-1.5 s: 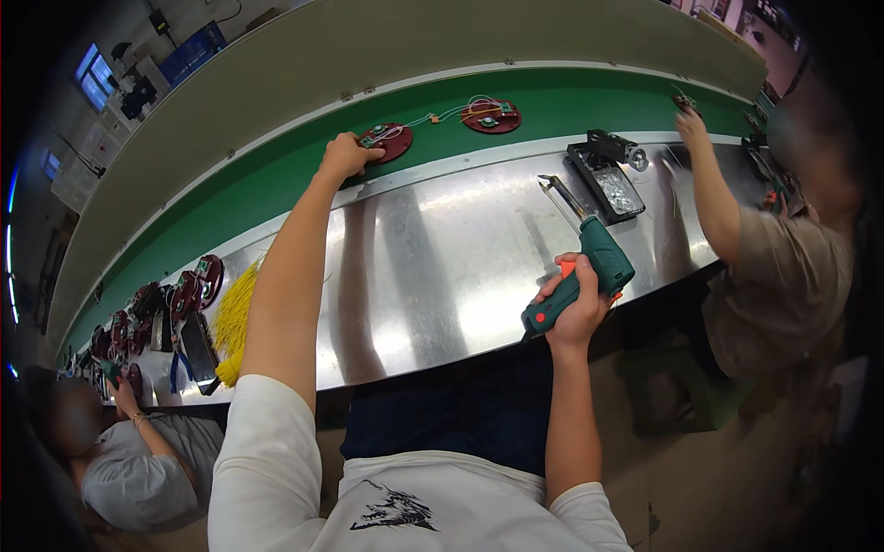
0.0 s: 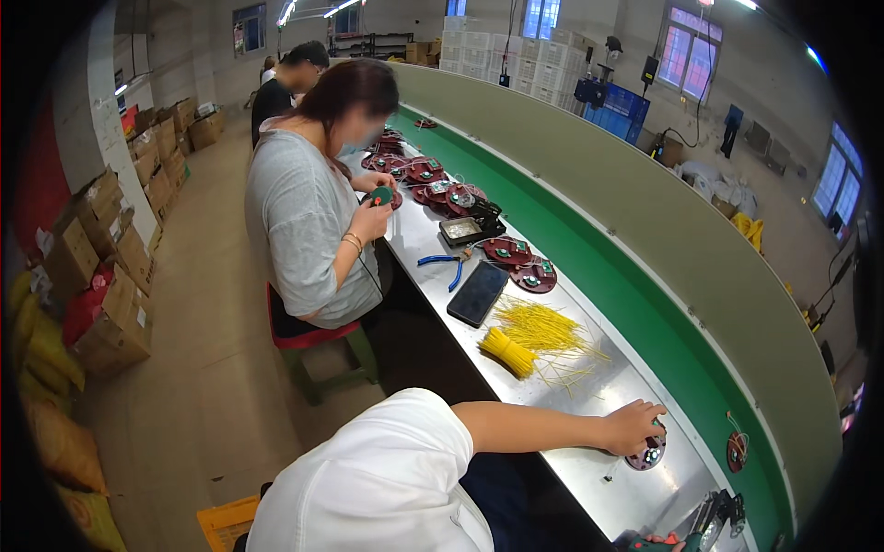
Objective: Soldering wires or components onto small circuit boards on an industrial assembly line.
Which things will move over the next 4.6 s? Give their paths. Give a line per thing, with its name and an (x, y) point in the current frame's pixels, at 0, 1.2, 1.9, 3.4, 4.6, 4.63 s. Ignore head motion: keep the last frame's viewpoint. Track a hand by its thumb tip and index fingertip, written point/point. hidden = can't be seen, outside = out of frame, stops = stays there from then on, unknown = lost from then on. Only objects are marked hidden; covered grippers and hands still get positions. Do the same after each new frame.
green soldering gun: (660, 542) outside stops
maroon disc with circuit boards and green connector: (644, 444) (643, 450) (624, 462) (625, 451) stops
left hand: (644, 447)/(658, 436) (645, 441)/(656, 434) (623, 439)/(639, 453) (605, 365)/(606, 359) stops

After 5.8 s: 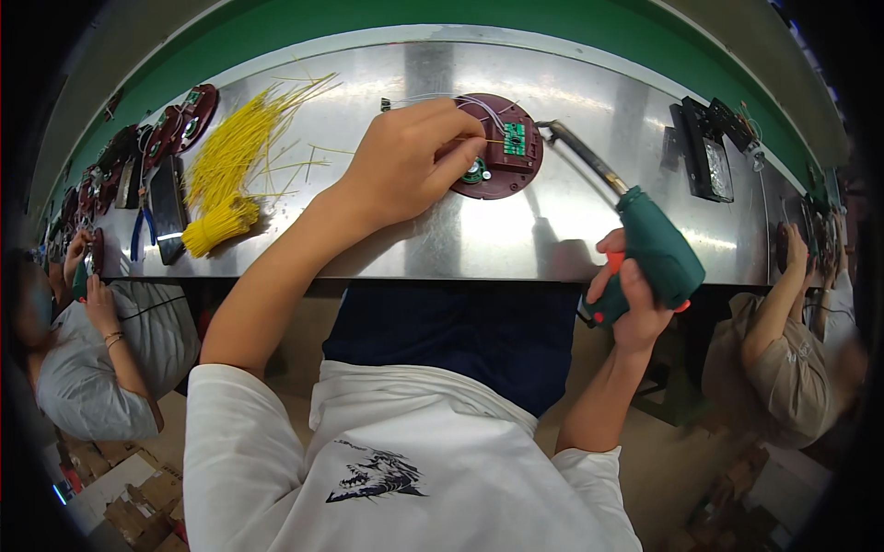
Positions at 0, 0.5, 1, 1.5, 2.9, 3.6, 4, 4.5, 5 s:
green soldering gun: (652, 246) (636, 240) (639, 233) (660, 227) (652, 242) (640, 245) (634, 237) (650, 233) (682, 210)
left hand: (475, 145)/(472, 137) (484, 146)/(478, 142) (485, 145)/(478, 141) (485, 147)/(479, 142) (484, 131)/(496, 117) (482, 150)/(487, 146) (476, 149)/(479, 144) (489, 151)/(493, 144) (484, 151)/(490, 145)
right hand: (635, 257)/(627, 221) (609, 264)/(606, 220) (611, 259)/(606, 224) (641, 241)/(619, 221) (630, 256)/(624, 213) (613, 266)/(610, 223) (613, 259)/(606, 218) (632, 253)/(620, 227) (673, 212)/(639, 201)

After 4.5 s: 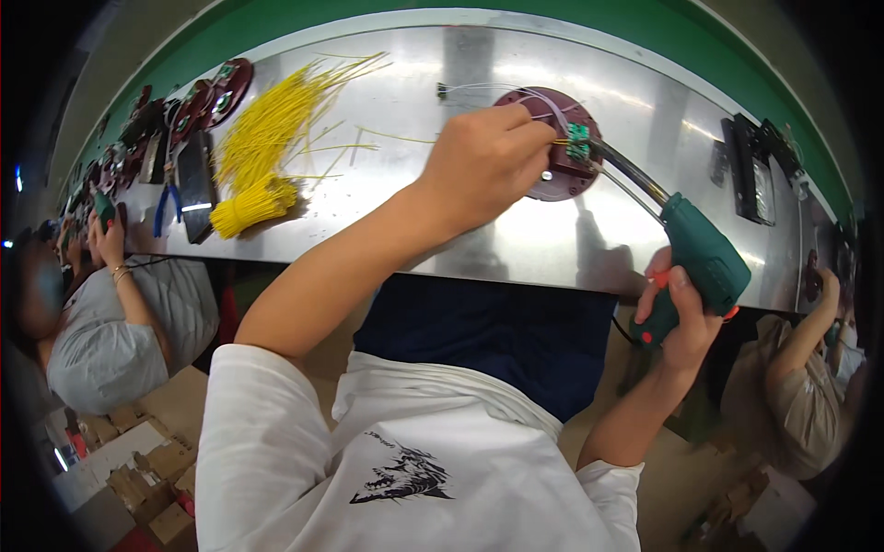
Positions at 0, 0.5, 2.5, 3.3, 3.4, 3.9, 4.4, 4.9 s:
green soldering gun: (699, 254) (730, 232) (730, 245) stops
pair of thin yellow wires: (555, 141) (552, 141) (512, 139) stops
loose pile of yellow wires: (269, 124) (269, 124) (289, 110) stops
left hand: (544, 149)/(549, 142) (539, 149)/(546, 143) (319, 92)/(304, 70) (294, 131)/(297, 107) (290, 126)/(290, 98) (298, 124)/(282, 81) (293, 121)/(273, 73) (295, 118)/(287, 82)
right hand: (679, 273)/(669, 243) (721, 234)/(689, 217) (718, 243)/(696, 227) stops

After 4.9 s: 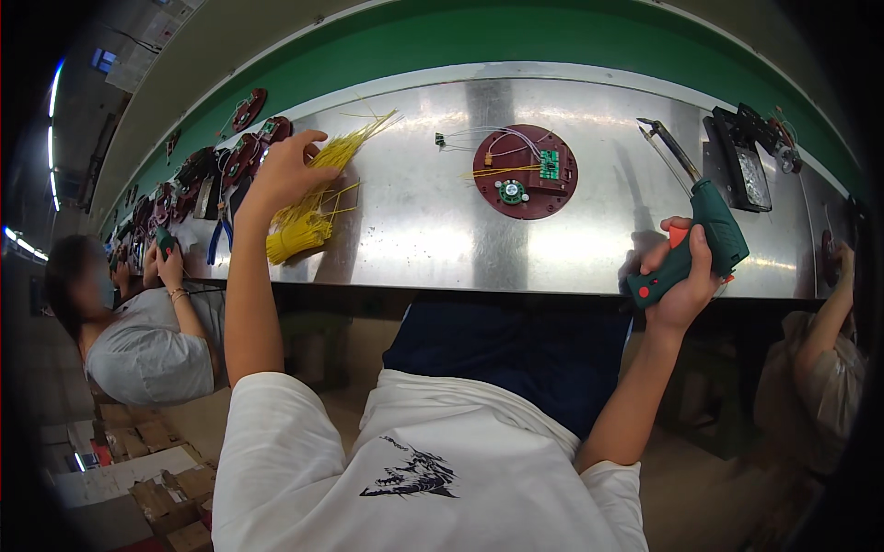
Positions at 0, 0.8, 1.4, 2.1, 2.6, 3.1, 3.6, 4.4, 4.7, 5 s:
maroon disc with circuit boards and green connector: (525, 171) (525, 171) (525, 171) (525, 171) (525, 171) (525, 171) (525, 171) (530, 170) (523, 111) (513, 37)
pair of thin yellow wires: (501, 171) (501, 171) (501, 171) (501, 171) (501, 171) (501, 171) (501, 171) (516, 168) (494, 85) (477, 33)
loose pile of yellow wires: (326, 163) (318, 174) (318, 174) (318, 174) (318, 174) (316, 175) (324, 167) (305, 181) stops
left hand: (331, 167)/(322, 137) (340, 101)/(342, 96) (310, 148)/(311, 147) (274, 182)/(260, 192) (264, 172)/(260, 183) (312, 163)/(301, 149) (317, 195)/(310, 156) (520, 192)/(521, 130) (523, 132)/(520, 85) (421, 43)/(402, 15)

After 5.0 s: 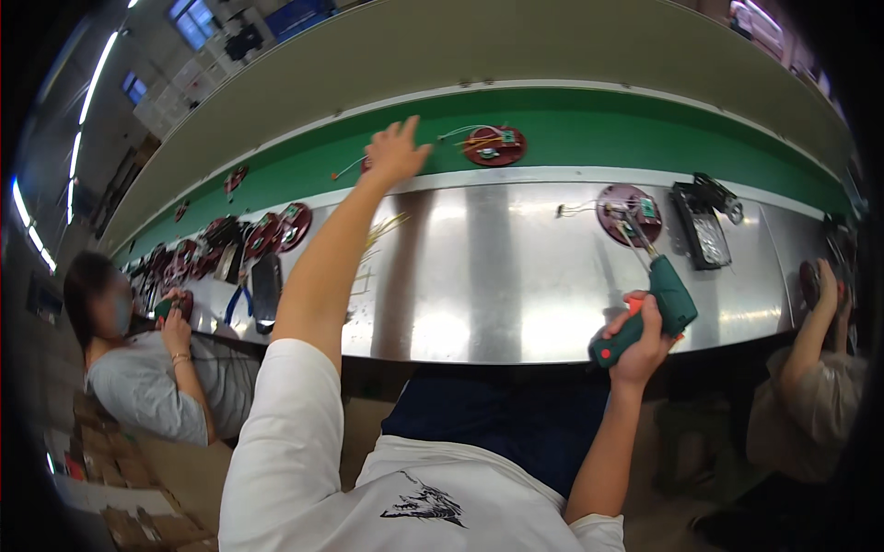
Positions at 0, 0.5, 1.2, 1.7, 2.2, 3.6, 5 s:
green soldering gun: (667, 295) (624, 291) (644, 288) (641, 288) (645, 287) (680, 309) (686, 308)
maroon disc with circuit boards and orange connector: (370, 163) (431, 165) (518, 247) (510, 250) (504, 249) (510, 254) (515, 273)
left hand: (431, 148)/(416, 120) (419, 167)/(423, 143) (490, 235)/(497, 203) (485, 223)/(493, 207) (482, 218)/(495, 208) (504, 237)/(517, 230) (335, 234)/(337, 229)
right hand: (656, 298)/(638, 296) (608, 289)/(593, 299) (627, 286)/(606, 304) (623, 286)/(605, 299) (628, 285)/(606, 303) (667, 308)/(648, 303) (678, 311)/(654, 300)

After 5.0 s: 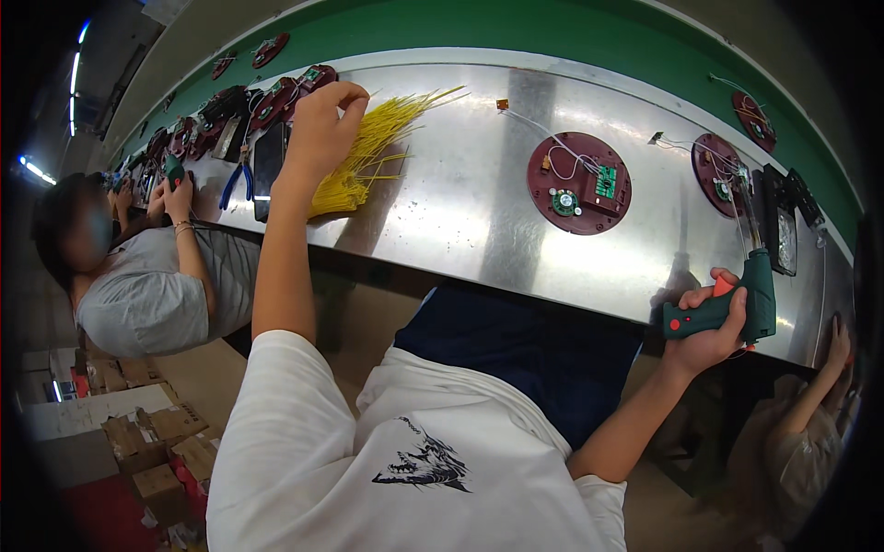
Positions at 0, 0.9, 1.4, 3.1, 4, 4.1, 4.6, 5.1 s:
green soldering gun: (753, 295) (705, 311) (696, 296) (709, 294) (699, 293) (697, 293) (700, 291) (713, 294)
pair of thin yellow wires: (370, 97) (586, 179) (586, 180) hidden (589, 180) stops
left hand: (361, 100)/(364, 95) (571, 179)/(570, 175) (573, 178)/(569, 174) unknown
right hand: (745, 294)/(724, 270) (678, 324)/(681, 284) (667, 314)/(675, 270) (679, 310)/(681, 272) (669, 312)/(674, 272) (669, 310)/(673, 270) (672, 308)/(676, 269) (686, 305)/(683, 268)

